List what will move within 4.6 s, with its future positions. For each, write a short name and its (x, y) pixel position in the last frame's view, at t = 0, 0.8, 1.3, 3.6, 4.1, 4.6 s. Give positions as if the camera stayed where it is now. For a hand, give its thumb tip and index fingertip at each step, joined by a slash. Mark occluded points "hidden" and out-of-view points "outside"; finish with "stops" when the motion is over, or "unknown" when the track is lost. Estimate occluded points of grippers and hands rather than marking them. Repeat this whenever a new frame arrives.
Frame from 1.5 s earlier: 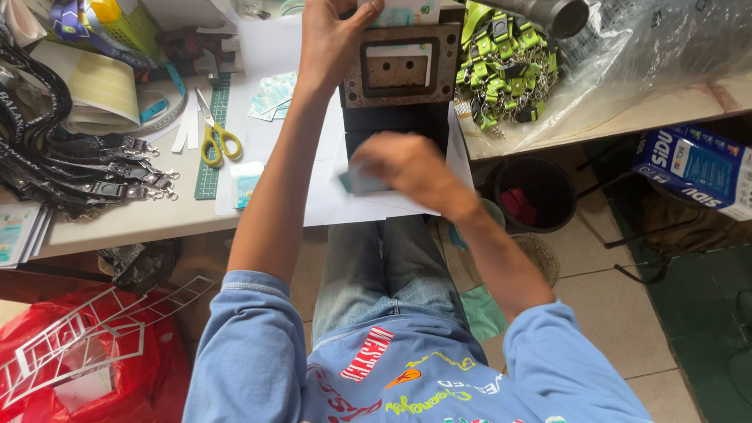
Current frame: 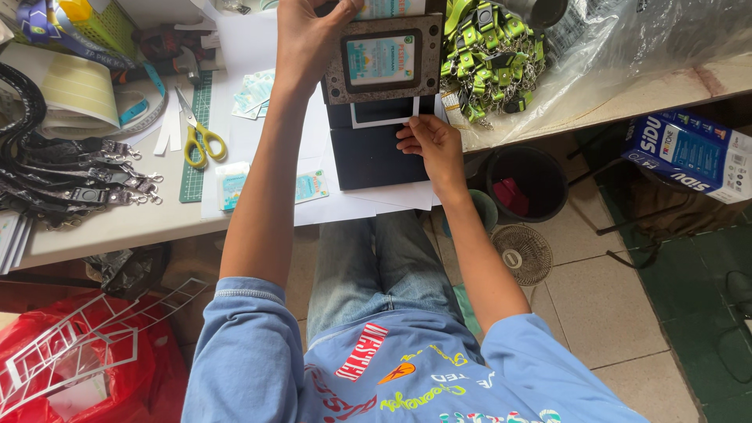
printed plastic card strip: (382, 61) (383, 60) (382, 60) (384, 76) (385, 82) (384, 84)
right hand: (414, 120)/(405, 125) (416, 121)/(406, 126) (416, 120)/(406, 126) outside/(534, 7) outside/(535, 21) outside/(543, 17)

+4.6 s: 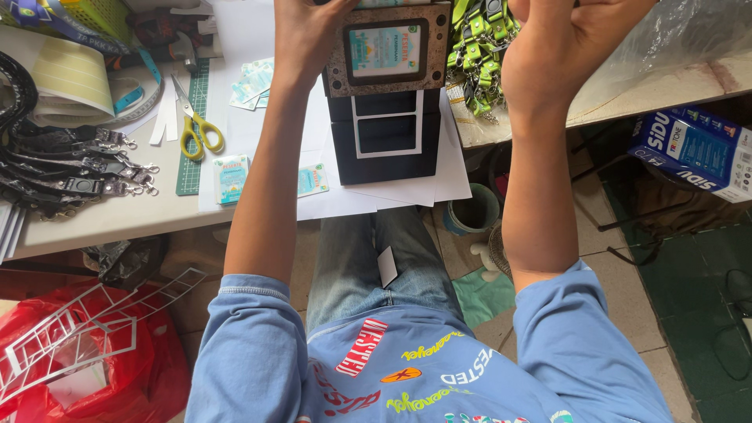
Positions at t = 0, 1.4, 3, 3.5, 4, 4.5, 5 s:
printed plastic card strip: (385, 74) (385, 77) (390, 75) (393, 74) (386, 75) (389, 91) (388, 88)
teal and white ID card: hidden hidden (387, 47) (387, 47) (381, 47) (336, 196) (309, 182)
left hand: outside/(351, 0) outside/(351, 7) outside outside outside outside outside
right hand: outside/(553, 8) outside/(556, 8) (520, 7)/(521, 2) (435, 59)/(445, 43) (394, 71)/(397, 29) (339, 172)/(332, 163) (422, 125)/(428, 123)

